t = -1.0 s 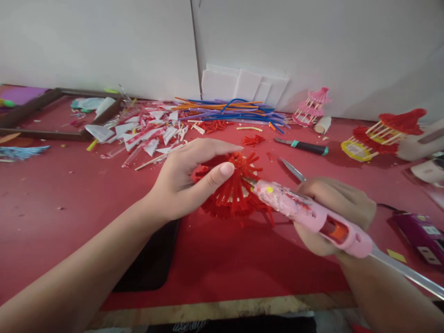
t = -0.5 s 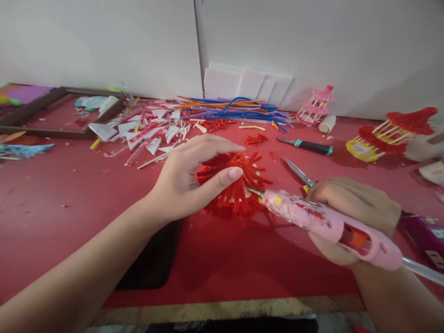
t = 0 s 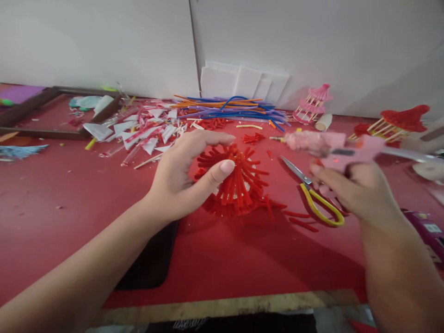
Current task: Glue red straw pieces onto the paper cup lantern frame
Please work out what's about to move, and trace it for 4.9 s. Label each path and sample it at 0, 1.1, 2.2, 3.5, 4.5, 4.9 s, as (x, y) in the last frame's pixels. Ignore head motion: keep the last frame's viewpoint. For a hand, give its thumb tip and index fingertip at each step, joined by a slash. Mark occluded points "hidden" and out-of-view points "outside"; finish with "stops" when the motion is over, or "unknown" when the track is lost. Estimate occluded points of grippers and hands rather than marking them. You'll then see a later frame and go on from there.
pink hot glue gun: (336, 148) (284, 164) stops
red straw piece: (297, 215) (301, 210) (274, 232) (261, 185) (250, 180) (249, 180)
left hand: (233, 161)/(235, 144) (243, 174)/(245, 140) (249, 208)/(260, 223) (218, 163)/(222, 131) (245, 169)/(235, 137) (253, 168)/(234, 138)
right hand: (313, 165)/(323, 177) (304, 211)/(309, 215) (273, 239)/(271, 235) (275, 199)/(273, 205) (257, 196)/(250, 198) (257, 197)/(250, 200)

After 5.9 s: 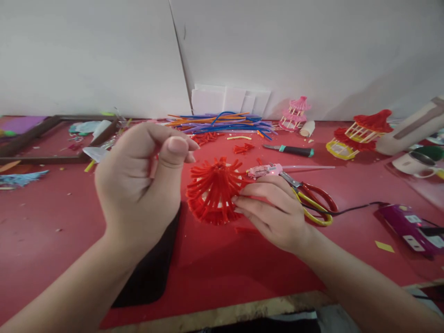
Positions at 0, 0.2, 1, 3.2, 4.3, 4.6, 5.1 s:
pink hot glue gun: (269, 171) (269, 171) (272, 172) (302, 193) (303, 190) (296, 200) (289, 207)
left hand: (186, 136)/(195, 152) (178, 137)/(187, 161) (253, 224)/(216, 156) (208, 204)/(216, 206) (221, 181)/(224, 155) (217, 182)/(221, 152) (223, 198)/(221, 157)
right hand: (243, 205)/(234, 204) (240, 208)/(234, 205) (279, 188)/(284, 189) (277, 199)/(270, 193) (281, 198)/(273, 195) (279, 201)/(276, 198) (279, 200)/(275, 199)

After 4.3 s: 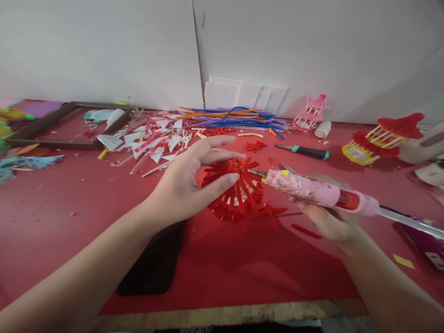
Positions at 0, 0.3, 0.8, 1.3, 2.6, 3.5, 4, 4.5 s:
pink hot glue gun: (319, 192) (311, 202) (302, 208) (306, 208) (334, 210) (299, 182) (275, 171) (275, 171)
red straw lantern frame: (234, 190) (234, 189) (231, 189) (231, 187) (234, 185) (227, 181) (227, 180) (233, 188)
red straw piece: (306, 231) (306, 231) (306, 231) (306, 231) (306, 231) (301, 228) (299, 227) (301, 198)
left hand: (236, 177)/(240, 150) (231, 177)/(238, 146) (236, 195)/(239, 151) (237, 194)/(241, 151) (235, 208)/(216, 150) (223, 194)/(217, 150) (223, 193)/(218, 150) (215, 211)/(201, 153)
right hand: (294, 199)/(285, 196) (293, 203)/(290, 198) (294, 201)/(291, 200) (296, 201)/(290, 203) (317, 201)/(309, 202) (317, 183)/(298, 175) (310, 222)/(309, 227) (295, 200)/(290, 207)

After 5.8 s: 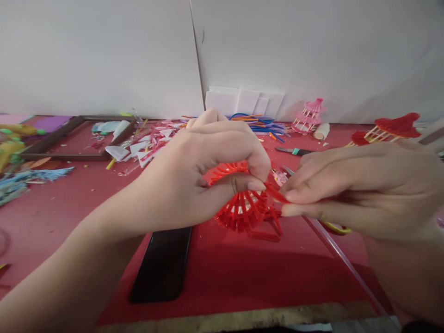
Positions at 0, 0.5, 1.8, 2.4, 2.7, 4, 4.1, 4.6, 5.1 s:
red straw piece: (276, 193) hidden (254, 190) (255, 193) (255, 195) (252, 192) (250, 192) hidden hidden
left hand: (247, 166)/(252, 189) (247, 154)/(251, 142) (238, 179)/(241, 159) (248, 183)/(252, 163) (255, 185)/(255, 163) (248, 175)/(250, 152) (243, 171)/(250, 151) (253, 175)/(253, 154) (262, 187)/(248, 152)

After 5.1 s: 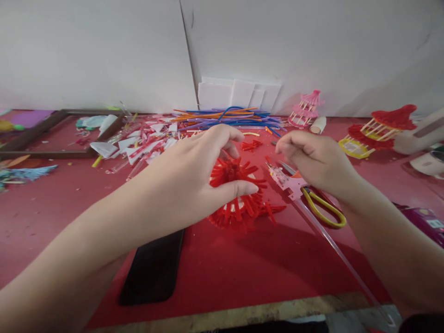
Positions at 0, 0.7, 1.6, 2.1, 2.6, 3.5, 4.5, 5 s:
pink hot glue gun: (289, 183) (289, 183) hidden hidden hidden hidden (312, 214) (321, 220)
left hand: (255, 184)/(241, 147) (239, 178)/(241, 148) (238, 186)/(239, 155) (239, 179)/(243, 154) (234, 173)/(230, 154) (231, 182)/(236, 163) (227, 176)/(242, 164) (226, 175)/(237, 163)
right hand: (280, 148)/(285, 159) (261, 184)/(266, 181) (246, 210)/(250, 207) (247, 212)/(252, 210) unknown

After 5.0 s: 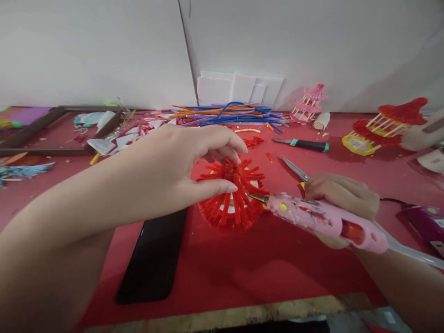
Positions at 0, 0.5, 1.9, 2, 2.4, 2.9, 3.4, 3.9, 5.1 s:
pink hot glue gun: (323, 219) (329, 189) (287, 185) stops
red straw piece: hidden hidden (264, 147) (262, 142) (307, 150) (282, 189) (261, 181) (246, 185) (246, 194)
left hand: (224, 172)/(236, 160) (228, 174)/(235, 160) (236, 142)/(242, 148) (238, 143)/(243, 141) (253, 154)/(253, 167) (225, 163)/(240, 189) (219, 158)/(230, 189) (208, 167)/(227, 142) (235, 176)/(224, 165)
right hand: (313, 206)/(312, 210) (313, 183)/(308, 181) (267, 156)/(272, 172) (265, 144)/(269, 161) (261, 155)/(266, 159) (264, 202)/(276, 217) (279, 188)/(288, 198) (263, 207)/(268, 224) (257, 204)/(256, 213)

